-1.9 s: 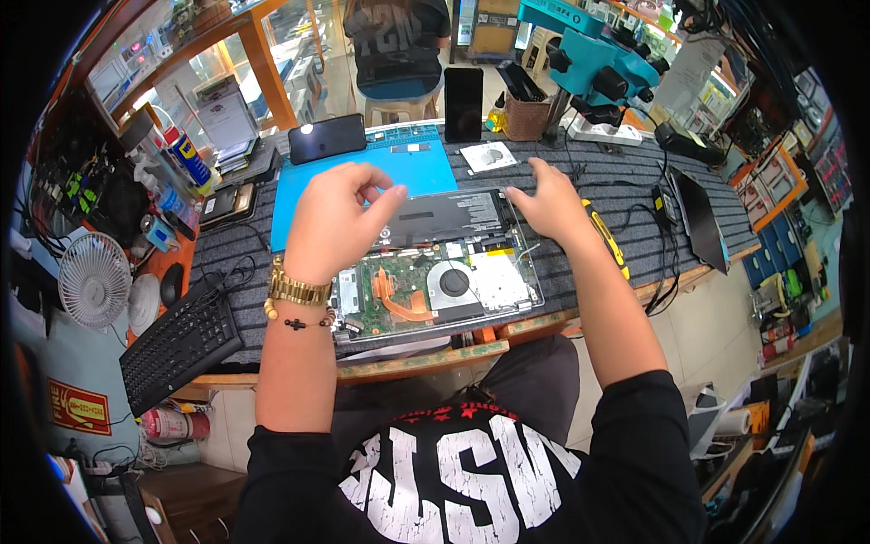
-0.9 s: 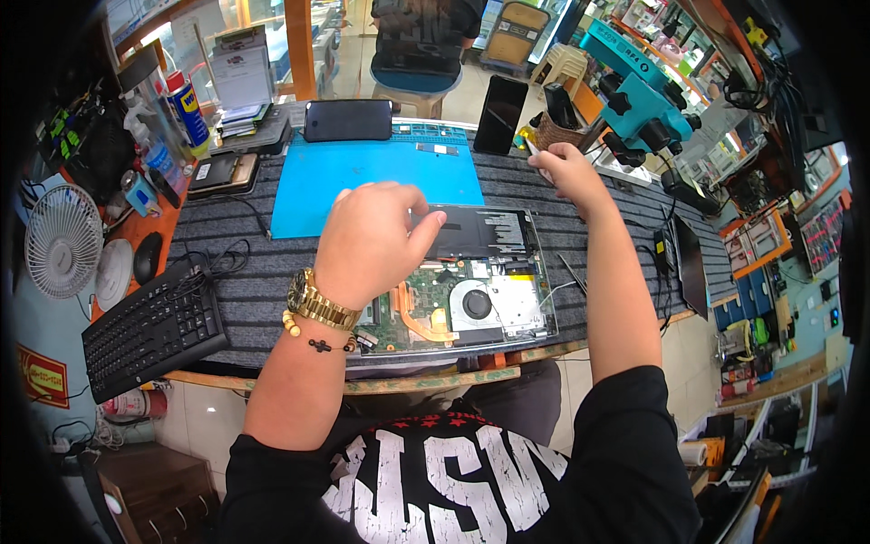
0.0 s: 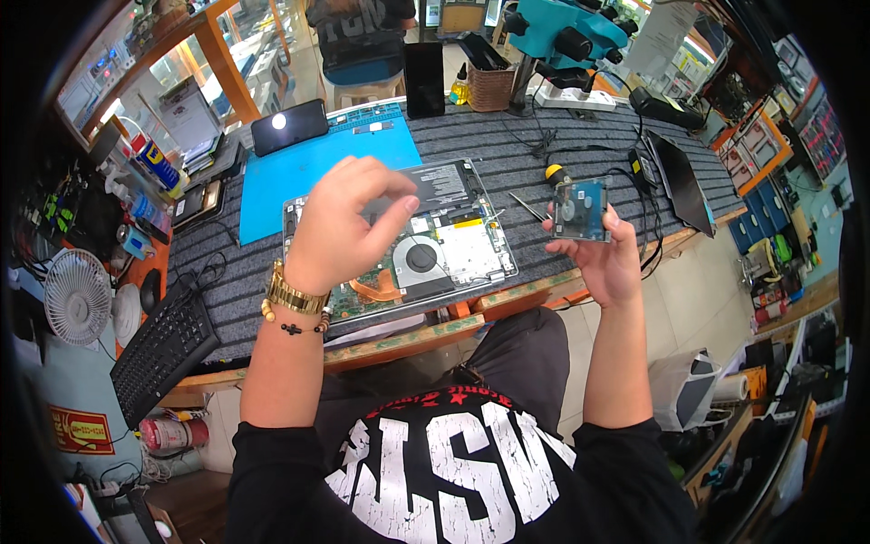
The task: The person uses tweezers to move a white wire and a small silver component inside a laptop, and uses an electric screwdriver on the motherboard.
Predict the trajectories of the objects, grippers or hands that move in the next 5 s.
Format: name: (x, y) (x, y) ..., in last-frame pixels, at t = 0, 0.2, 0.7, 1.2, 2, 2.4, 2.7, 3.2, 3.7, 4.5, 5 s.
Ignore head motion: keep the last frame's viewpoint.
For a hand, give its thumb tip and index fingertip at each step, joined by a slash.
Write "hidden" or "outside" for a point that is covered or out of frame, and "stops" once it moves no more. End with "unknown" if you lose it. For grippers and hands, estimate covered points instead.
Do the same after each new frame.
silver laptop hard drive: (579, 209) (564, 200) (490, 144) (502, 153) stops
metal tweezers: (530, 209) (530, 209) (531, 211) (532, 212) (550, 257) (535, 267) stops
thin white wire: (491, 220) (491, 220) (491, 220) (491, 220) (469, 263) (462, 264) (471, 266) (472, 274) (470, 265) (471, 248) (452, 266)
left hand: (410, 199)/(405, 194) (419, 201)/(413, 193) (404, 264)/(369, 243) (449, 275)/(438, 272) (478, 285)/(477, 268) (468, 275)/(466, 266) (470, 280)/(472, 269) (462, 272)/(461, 269) (459, 272)/(469, 272) (463, 265)/(462, 274) (455, 290)/(453, 280)
right hand: (613, 212)/(574, 191) (573, 201)/(569, 177) (484, 164)/(512, 128) (552, 222)/(558, 219) (538, 259)/(538, 255) (520, 273)/(519, 270) (518, 273)/(513, 271) (517, 273)/(510, 268) (514, 268)/(506, 268) (509, 269)/(504, 267) (508, 273)/(504, 268)

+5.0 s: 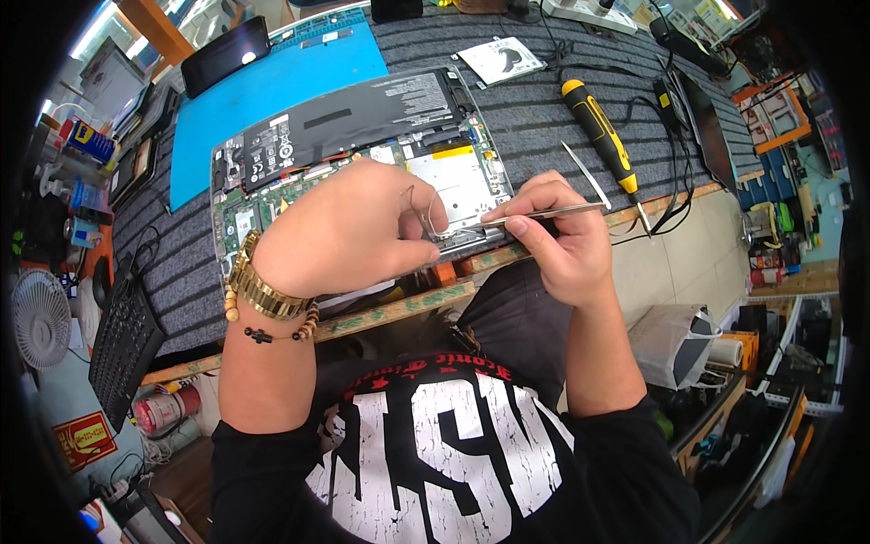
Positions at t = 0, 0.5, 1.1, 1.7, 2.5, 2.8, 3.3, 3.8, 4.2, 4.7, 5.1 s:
thin white wire: (427, 218) (458, 184) (431, 196) (432, 201) (429, 202) (431, 218) (430, 204) (423, 206) (419, 204) stops
left hand: (433, 249)/(430, 234) (454, 234)/(438, 230) (434, 235)/(421, 227) (430, 227)/(419, 219) (424, 223)/(419, 213) (432, 225)/(432, 216) (431, 216)/(430, 207) (425, 188)/(416, 175) (409, 173)/(399, 160) (418, 165)/(407, 155) (417, 166)/(405, 157)

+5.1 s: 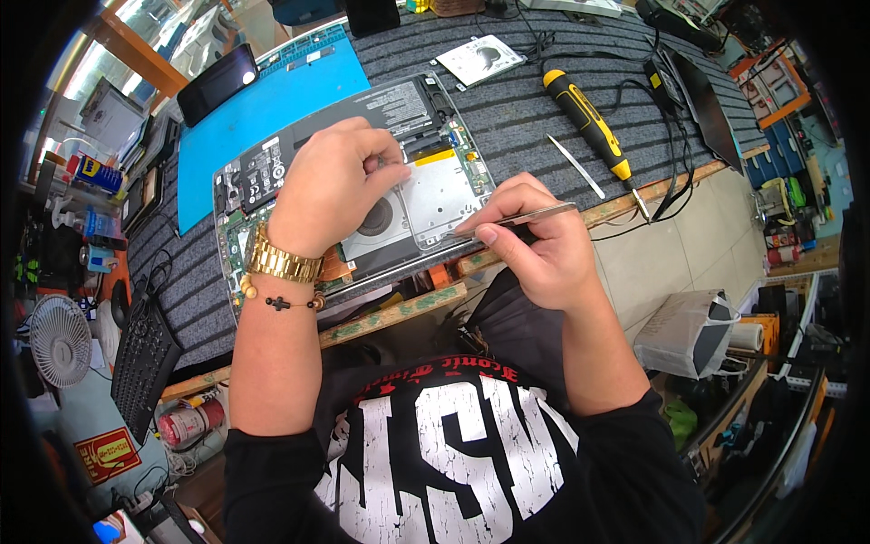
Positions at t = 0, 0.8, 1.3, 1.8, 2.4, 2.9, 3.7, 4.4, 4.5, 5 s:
metal tweezers: (513, 220) (461, 204) (460, 209) (454, 218) (461, 213) stops
right hand: (485, 232)/(481, 228) (436, 207)/(429, 193) (443, 211)/(431, 199) (445, 217)/(428, 208) (445, 214)/(428, 199) (447, 212)/(428, 196) (442, 214)/(429, 201) (444, 213)/(431, 196) stops

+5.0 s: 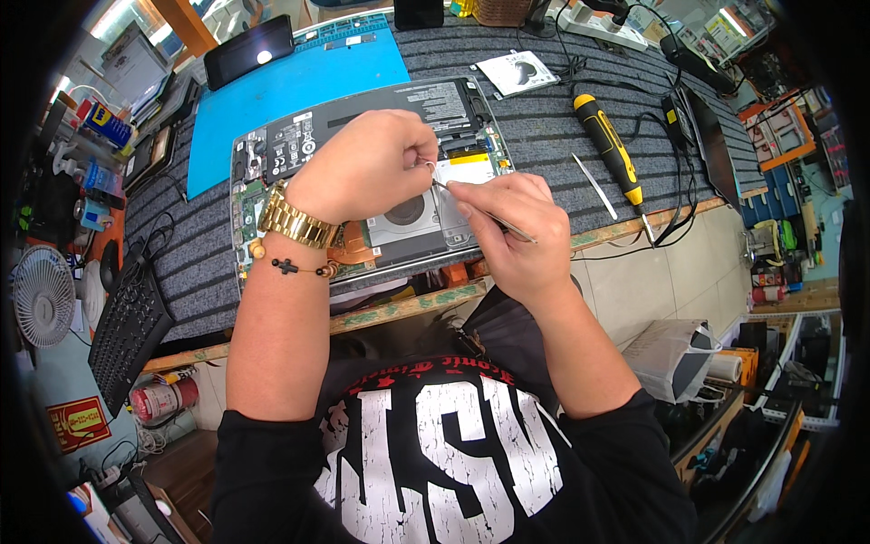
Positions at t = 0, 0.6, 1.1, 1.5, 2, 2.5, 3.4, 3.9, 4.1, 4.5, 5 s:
metal tweezers: (487, 214) (472, 242) (474, 227) (473, 229) (485, 224) (475, 232) (470, 248) (473, 240) (470, 244) (473, 240) (472, 229)
right hand: (467, 210)/(460, 193) (462, 232)/(444, 208) (462, 225)/(450, 205) (462, 222)/(453, 208) (472, 216)/(465, 202) (463, 222)/(453, 206) (460, 239)/(444, 216) (459, 226)/(446, 204) (461, 236)/(445, 207) (459, 232)/(445, 207) (459, 223)/(451, 204)

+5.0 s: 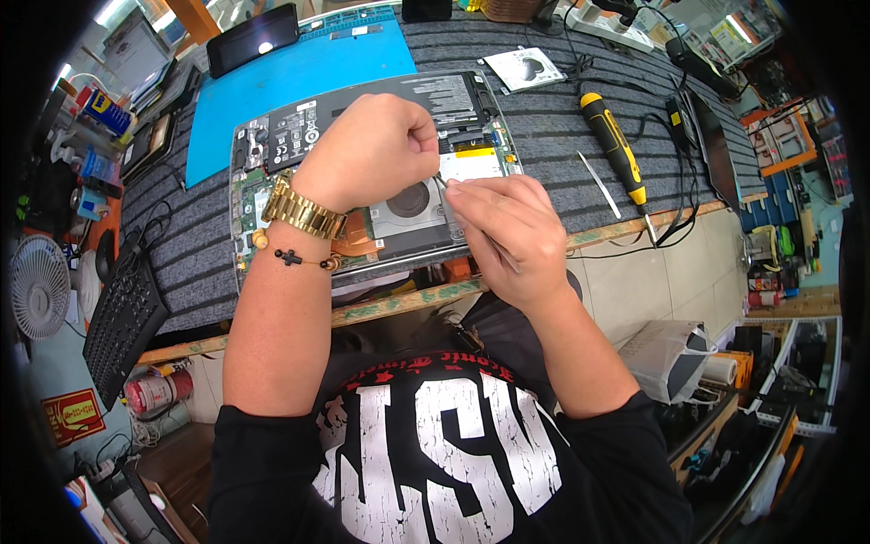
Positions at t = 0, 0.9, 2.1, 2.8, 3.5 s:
metal tweezers: (477, 223) (524, 191) (496, 126) stops
thin white wire: (439, 189) (434, 177) (427, 154) (431, 160) (433, 162)
left hand: (431, 157)/(421, 155) (416, 142)/(404, 143) (413, 141)/(406, 139) stops
right hand: (464, 217)/(456, 197) (498, 192)/(493, 171) (469, 142)/(461, 132) stops

